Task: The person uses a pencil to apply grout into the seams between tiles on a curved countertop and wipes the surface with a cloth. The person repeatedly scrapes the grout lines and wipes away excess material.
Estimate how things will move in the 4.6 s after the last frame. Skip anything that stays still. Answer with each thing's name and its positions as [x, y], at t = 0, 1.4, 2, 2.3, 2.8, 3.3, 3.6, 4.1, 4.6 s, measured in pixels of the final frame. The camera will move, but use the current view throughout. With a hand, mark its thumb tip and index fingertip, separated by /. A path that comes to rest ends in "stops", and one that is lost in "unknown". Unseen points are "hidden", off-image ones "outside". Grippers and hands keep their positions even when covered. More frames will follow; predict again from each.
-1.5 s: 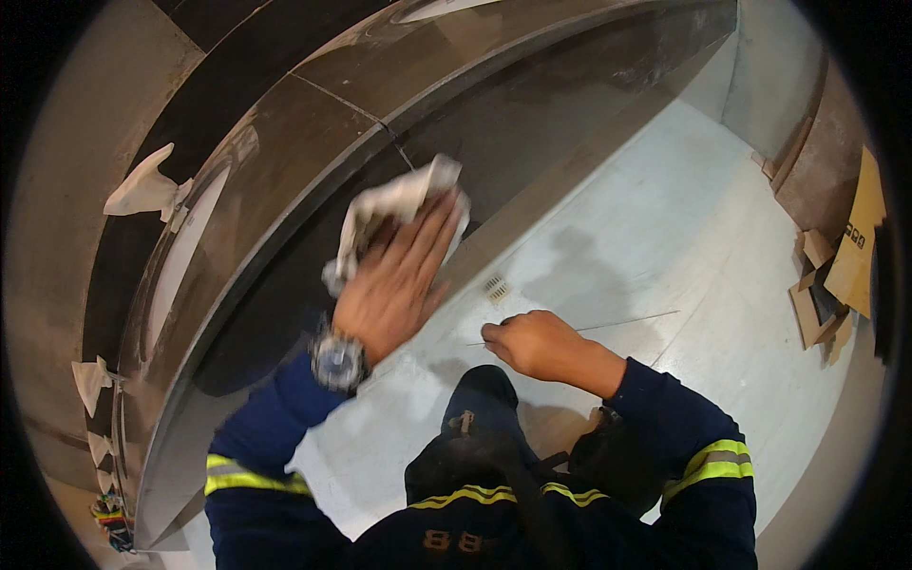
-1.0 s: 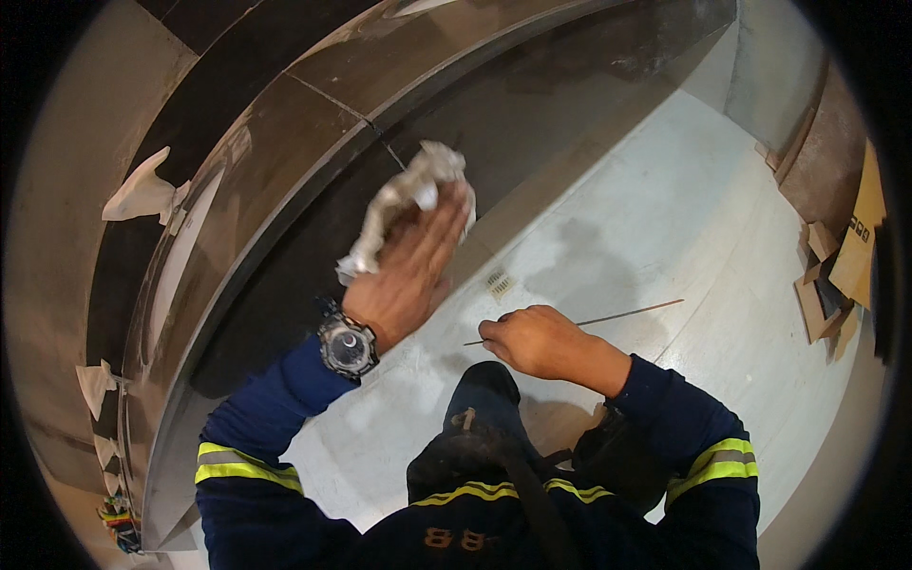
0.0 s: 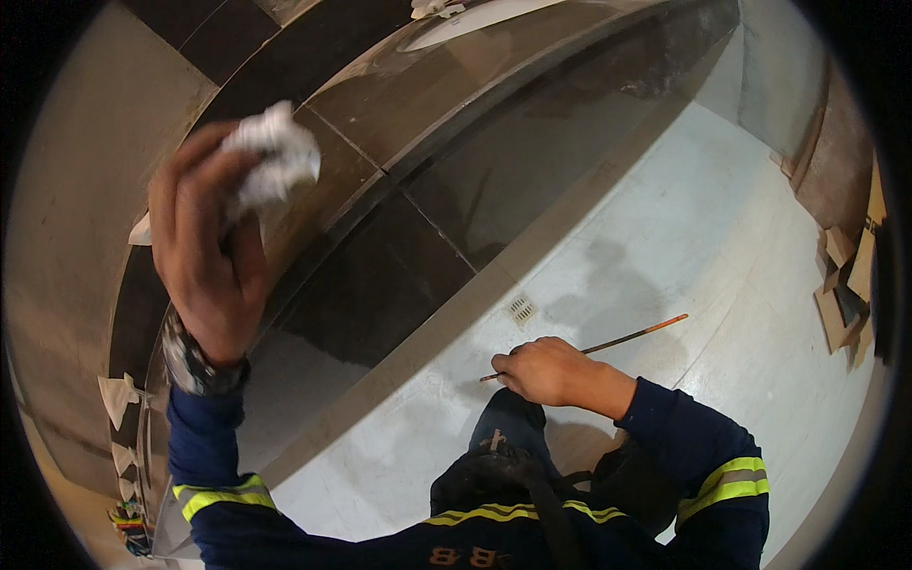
crumpled white cloth: [271, 157] [333, 136] [335, 135] stops
thin hacksaw blade with orange ends: [587, 351] [537, 245] [496, 239] [469, 223] [487, 205] [473, 208] [475, 200] [485, 198] [464, 193]
left hand: [243, 206]/[252, 145] [342, 186]/[333, 144] [341, 182]/[332, 141] [341, 180]/[331, 140] [344, 177]/[336, 141] [344, 177]/[333, 140] [343, 178]/[334, 138] [347, 178]/[336, 139] [353, 179]/[339, 142]
right hand: [506, 380]/[511, 374] [469, 209]/[480, 208] [433, 198]/[451, 201] [432, 207]/[429, 183] [440, 198]/[414, 181] [424, 198]/[427, 177] [437, 201]/[445, 182] [447, 192]/[420, 176] [445, 192]/[443, 179]

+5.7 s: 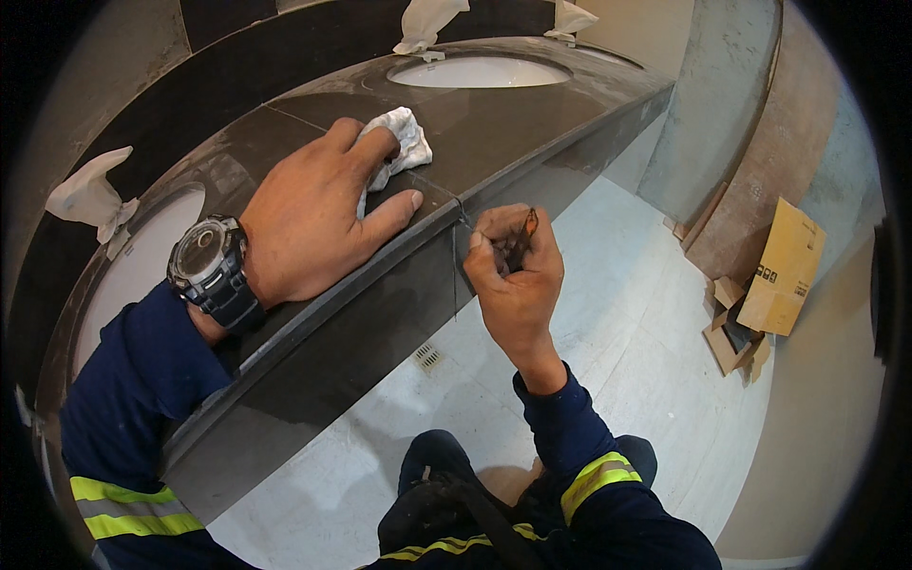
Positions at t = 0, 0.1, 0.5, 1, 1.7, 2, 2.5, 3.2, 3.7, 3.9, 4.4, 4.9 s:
crumpled white cloth: [399, 145] [398, 146] [399, 146] [409, 146] [285, 142] [278, 144] [280, 129] [276, 124] [288, 127] [282, 125] [281, 116] [324, 135]
thin hacksaw blade with orange ends: [522, 239] [523, 236] [511, 250] [510, 258] [576, 235] [548, 112] [502, 91] [681, 204] [647, 232] [644, 216] [627, 181] [621, 183]
left hand: [405, 199]/[379, 154] [406, 196]/[380, 154] [406, 198]/[379, 153] [395, 195]/[396, 150] [266, 162]/[280, 145] [266, 170]/[262, 170] [288, 169]/[281, 171] [288, 163]/[279, 168] [290, 168]/[281, 168] [288, 168]/[278, 175] stops
right hand: [476, 235]/[485, 227] [475, 234]/[479, 218] [486, 254]/[476, 243] [515, 261]/[496, 265] [574, 239]/[560, 205] [445, 120]/[426, 111] [367, 126]/[361, 121] [559, 240]/[529, 240] [532, 211]/[509, 193] [509, 202]/[488, 184] [469, 170]/[461, 165] [481, 175]/[477, 171]

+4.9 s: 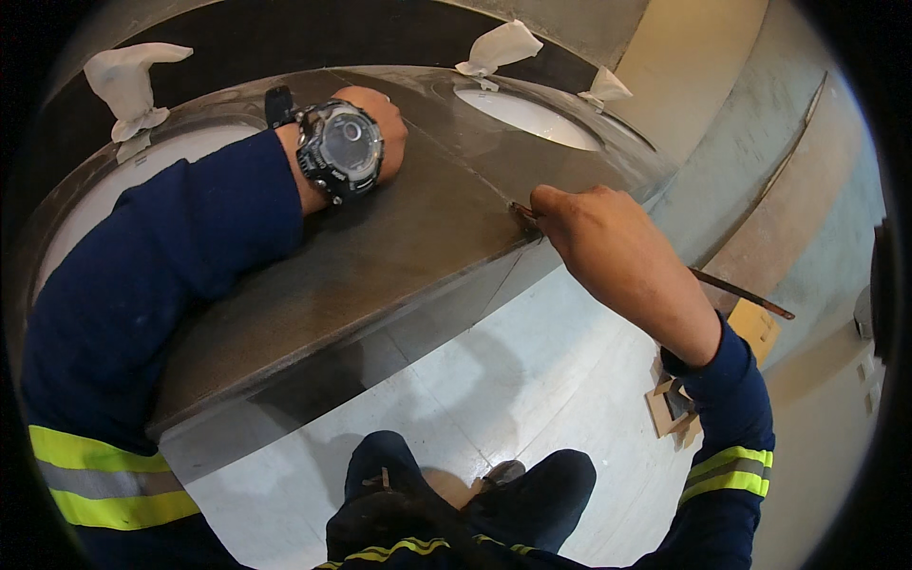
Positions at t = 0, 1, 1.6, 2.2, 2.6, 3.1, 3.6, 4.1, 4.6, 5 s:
crumpled white cloth: [448, 140] [576, 252] [506, 172] [345, 132] [355, 127] [368, 120] [383, 113] [650, 187] [513, 147] [458, 140]
thin hacksaw blade with orange ends: [657, 259] [660, 157] [612, 185] [495, 89] [509, 81] [591, 160] [678, 386] [560, 407] stops
left hand: [369, 151]/[357, 147] [523, 252]/[561, 234] [438, 141]/[472, 137] [328, 126]/[327, 122] [334, 122]/[333, 119] [327, 120]/[324, 115] [352, 113]/[359, 96] [493, 126]/[532, 121] [402, 143]/[437, 134] [361, 129]/[382, 120]
right hand: [561, 223]/[553, 218] [670, 166]/[660, 160] [517, 160]/[494, 148] [397, 103]/[397, 98] [406, 110]/[406, 107] [478, 160]/[470, 154] [632, 365]/[619, 354] [507, 376]/[503, 372] stops

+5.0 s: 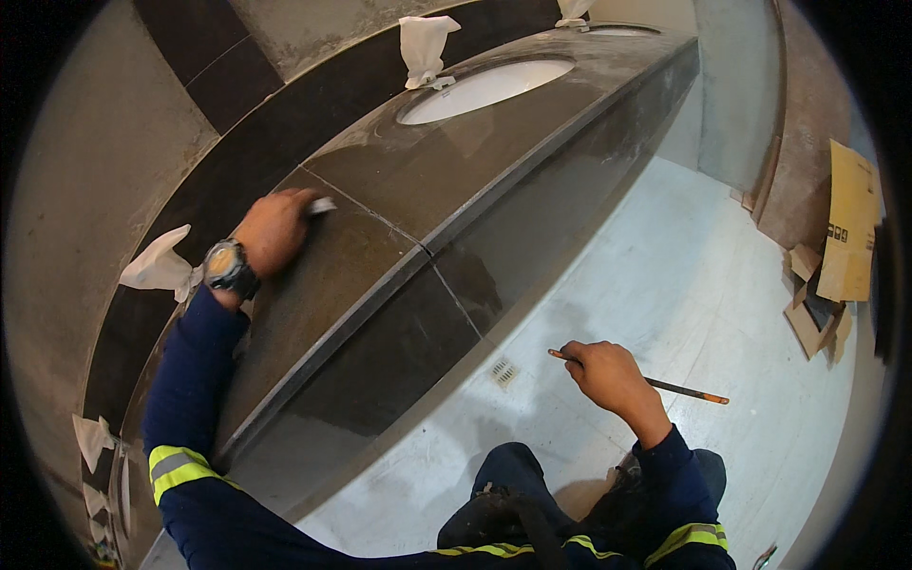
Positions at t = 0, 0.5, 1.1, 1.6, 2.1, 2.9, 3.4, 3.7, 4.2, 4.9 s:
crumpled white cloth: [321, 207] [356, 197] hidden hidden [343, 202] stops
left hand: [301, 220]/[318, 199] [376, 202]/[364, 194] [368, 210]/[369, 200] [382, 199]/[378, 195] [371, 206]/[370, 201] [334, 245]/[385, 211] [341, 217]/[358, 200] [356, 210]/[362, 198] [367, 208]/[368, 197] [374, 210]/[378, 197]

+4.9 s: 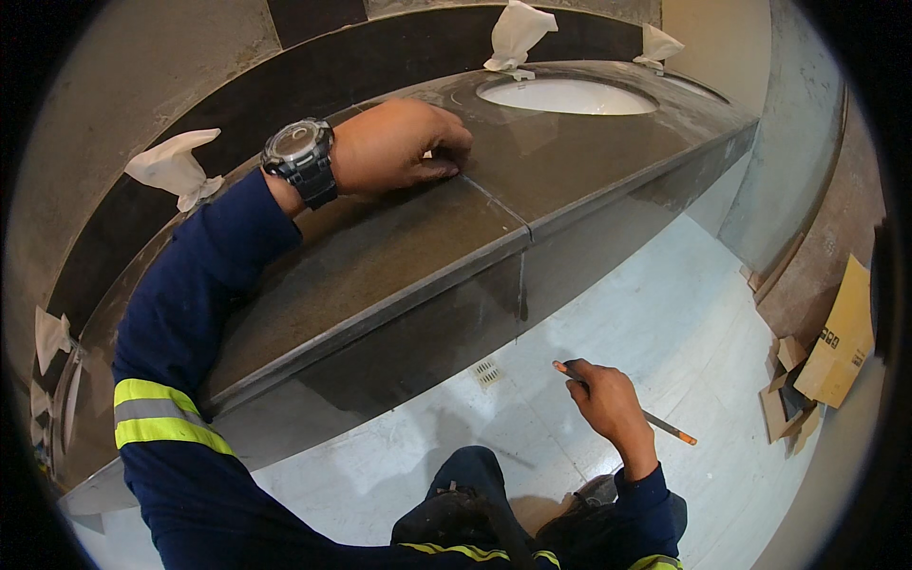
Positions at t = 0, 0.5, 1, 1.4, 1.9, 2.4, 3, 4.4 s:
left hand: [453, 170]/[459, 159] [460, 168]/[454, 156] [458, 148]/[453, 136] [456, 138]/[447, 132] [468, 164]/[459, 150] [459, 171]/[462, 161] [457, 149]/[448, 137] [455, 158]/[447, 154]

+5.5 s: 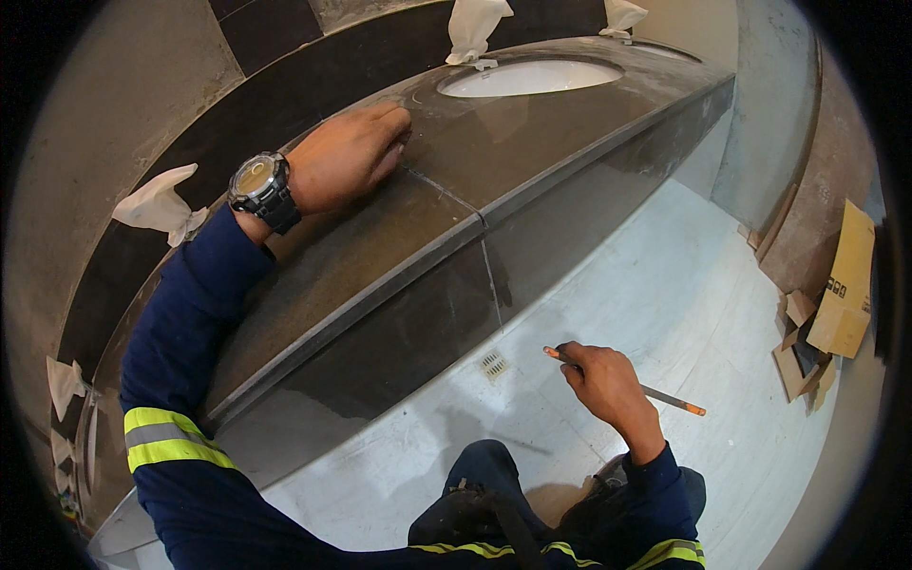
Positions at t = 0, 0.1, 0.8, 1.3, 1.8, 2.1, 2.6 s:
crumpled white cloth: [357, 158] [357, 158] [357, 158] [357, 158] [330, 171] [365, 151] [356, 150]
thin hacksaw blade with orange ends: [626, 383] [626, 384] [630, 382] [631, 378] [595, 187] [536, 92] [491, 80]
left hand: [399, 151]/[394, 139] [395, 149]/[390, 138] [383, 191]/[406, 164] [404, 193]/[441, 166] [347, 169]/[319, 170] [350, 169]/[332, 168] [330, 166]/[329, 161]
right hand: [568, 367]/[569, 357] [569, 367]/[568, 357] [576, 361]/[576, 344] [584, 356]/[581, 333] [529, 171]/[508, 151] [426, 120]/[417, 114] [395, 128]/[384, 132]

